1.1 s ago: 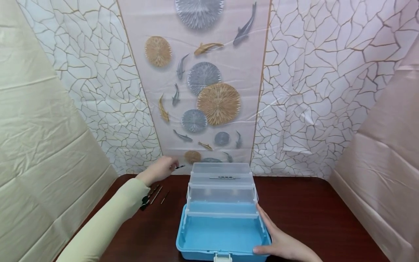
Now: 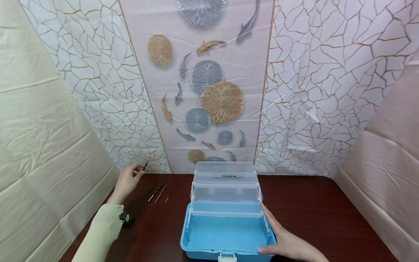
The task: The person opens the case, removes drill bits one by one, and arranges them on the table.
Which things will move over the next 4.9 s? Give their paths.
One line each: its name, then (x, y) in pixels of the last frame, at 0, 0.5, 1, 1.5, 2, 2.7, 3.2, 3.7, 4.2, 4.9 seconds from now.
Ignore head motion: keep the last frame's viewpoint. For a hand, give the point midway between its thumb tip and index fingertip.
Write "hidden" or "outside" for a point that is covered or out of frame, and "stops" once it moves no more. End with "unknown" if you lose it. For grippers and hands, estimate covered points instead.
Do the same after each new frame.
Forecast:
dark twist drill bit with silver shank: (144, 168) (143, 174) (143, 180) (143, 184) (144, 188) (146, 188) (146, 187) (147, 188) (144, 191) (144, 191)
left hand: (150, 169) (147, 175) (148, 181) (147, 187) (146, 189) (148, 188) (148, 190) (149, 189) (148, 182) (176, 158)

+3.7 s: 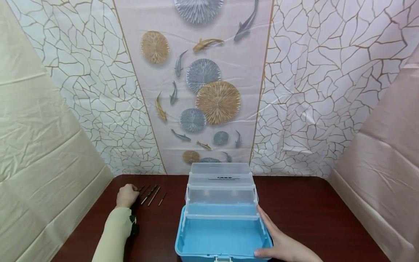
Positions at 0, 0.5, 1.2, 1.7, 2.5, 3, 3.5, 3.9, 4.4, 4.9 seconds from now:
left hand: (142, 191) (142, 184) (170, 159) (189, 144) (224, 148) (236, 167) (237, 177) (235, 180) stops

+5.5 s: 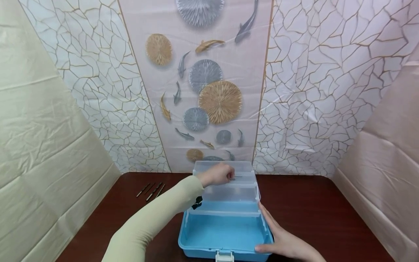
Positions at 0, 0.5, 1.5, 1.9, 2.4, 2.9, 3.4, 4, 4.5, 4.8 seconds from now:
thin metal drill bit: hidden hidden (235, 176) (233, 170) (208, 156) (163, 146) (128, 148) (132, 161) (131, 171) (133, 176)
left hand: (235, 178) (235, 178) (233, 175) (236, 168) (210, 156) (168, 148) (136, 149) (139, 159) (138, 171) (139, 176)

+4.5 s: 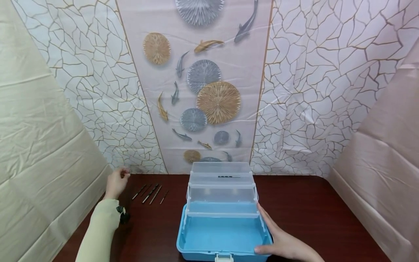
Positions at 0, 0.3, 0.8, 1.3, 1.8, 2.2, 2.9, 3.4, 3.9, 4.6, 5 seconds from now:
thin metal drill bit: (127, 173) (129, 177) (132, 185) (137, 188) (138, 189) (139, 189) (139, 189) (136, 192) (133, 195) stops
left hand: (134, 172) (135, 178) (138, 184) (141, 187) (142, 188) (143, 188) (143, 188) (149, 174) (179, 160) (211, 158) (224, 167)

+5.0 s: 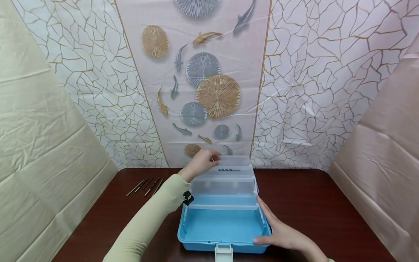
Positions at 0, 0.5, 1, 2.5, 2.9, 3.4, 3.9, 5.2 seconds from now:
black spiral drill bit: (227, 170) (227, 170) (228, 170) (221, 176) (221, 176) (222, 176) (221, 175) (175, 160)
left hand: (224, 161) (228, 169) (230, 170) (215, 174) (217, 174) (217, 175) (217, 173) (177, 150)

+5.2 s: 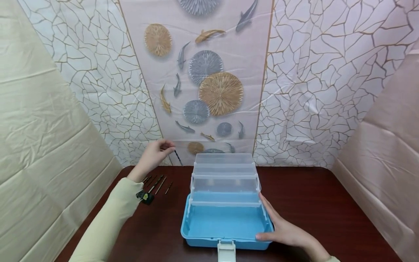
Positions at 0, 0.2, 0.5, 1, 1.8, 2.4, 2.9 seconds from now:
black spiral drill bit: (178, 157) (162, 155) (137, 153) (115, 171) (117, 191) (124, 184) hidden
left hand: (180, 147) (165, 144) (138, 141) (118, 159) (123, 179) (131, 176) (139, 177)

